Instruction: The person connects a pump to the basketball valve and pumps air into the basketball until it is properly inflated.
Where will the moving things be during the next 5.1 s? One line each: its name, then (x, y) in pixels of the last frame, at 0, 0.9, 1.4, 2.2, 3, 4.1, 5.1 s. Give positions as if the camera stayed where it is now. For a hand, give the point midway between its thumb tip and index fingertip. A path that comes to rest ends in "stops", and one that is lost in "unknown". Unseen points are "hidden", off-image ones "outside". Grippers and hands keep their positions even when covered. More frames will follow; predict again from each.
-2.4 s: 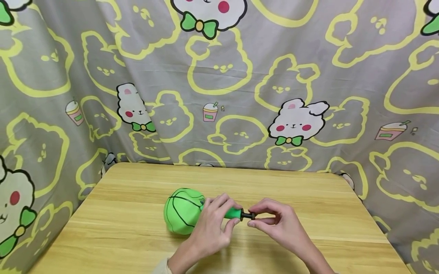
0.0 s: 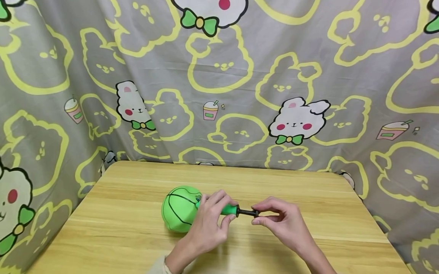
right hand: (254, 216) (253, 220) (268, 216) (277, 215) (253, 217) (262, 217) (282, 215)

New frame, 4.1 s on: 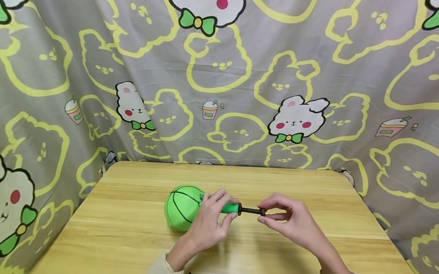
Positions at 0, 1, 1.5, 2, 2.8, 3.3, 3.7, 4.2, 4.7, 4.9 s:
green hand pump with black plunger: (233, 209) (232, 206) (230, 206) (231, 208) (233, 210) (230, 204) (227, 201) (227, 201) (229, 206) (230, 208)
left hand: (239, 212) (236, 210) (235, 209) (237, 212) (239, 213) (235, 208) (230, 204) (231, 205) (235, 210) (236, 212)
right hand: (261, 216) (281, 213) (271, 214) (255, 215) (250, 216) (263, 212) (276, 211) (274, 210) (262, 213) (257, 214)

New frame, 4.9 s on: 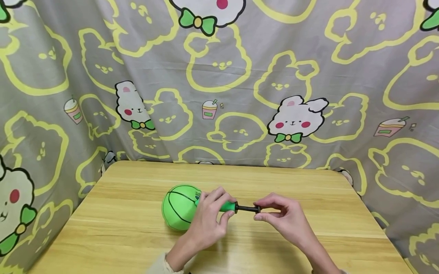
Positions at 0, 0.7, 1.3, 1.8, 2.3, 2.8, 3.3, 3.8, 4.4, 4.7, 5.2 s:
left hand: (235, 211) (240, 213) (235, 208) (231, 204) (230, 205) (233, 208) (238, 214) (239, 214) (232, 206) (228, 203) (228, 204)
right hand: (257, 213) (249, 214) (262, 211) (276, 209) (271, 208) (257, 211) (247, 214) (247, 215) (265, 212) (274, 211) (272, 209)

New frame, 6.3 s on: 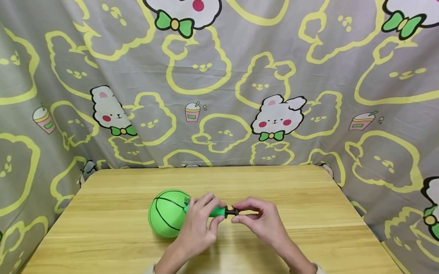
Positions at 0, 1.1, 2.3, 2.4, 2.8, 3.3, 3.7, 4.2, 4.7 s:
green hand pump with black plunger: (219, 212) (211, 201) (215, 203) (216, 203) (217, 205) (215, 208) (213, 209) (210, 205) (212, 203)
left hand: (225, 216) (215, 205) (220, 207) (221, 207) (223, 209) (222, 212) (217, 212) (213, 209) (215, 207)
right hand: (233, 215) (254, 207) (240, 207) (238, 207) (231, 208) (235, 215) (246, 218) (258, 215) (254, 209)

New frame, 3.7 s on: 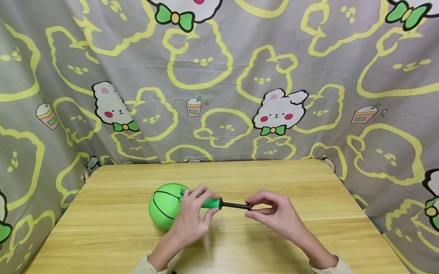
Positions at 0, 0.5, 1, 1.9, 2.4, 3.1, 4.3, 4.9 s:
left hand: (220, 207) (215, 203) (218, 201) (224, 203) (221, 201) (217, 201) (225, 201) (225, 199)
right hand: (248, 212) (260, 209) (255, 203) (231, 203) (242, 203) (263, 206) (242, 200) (232, 199)

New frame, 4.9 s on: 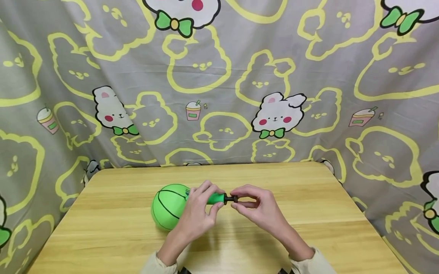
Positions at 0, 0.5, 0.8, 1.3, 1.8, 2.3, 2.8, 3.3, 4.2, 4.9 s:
right hand: (231, 202) (247, 208) (262, 207) (263, 206) (251, 206) (236, 208) (234, 211) (252, 211) (254, 206) (230, 203)

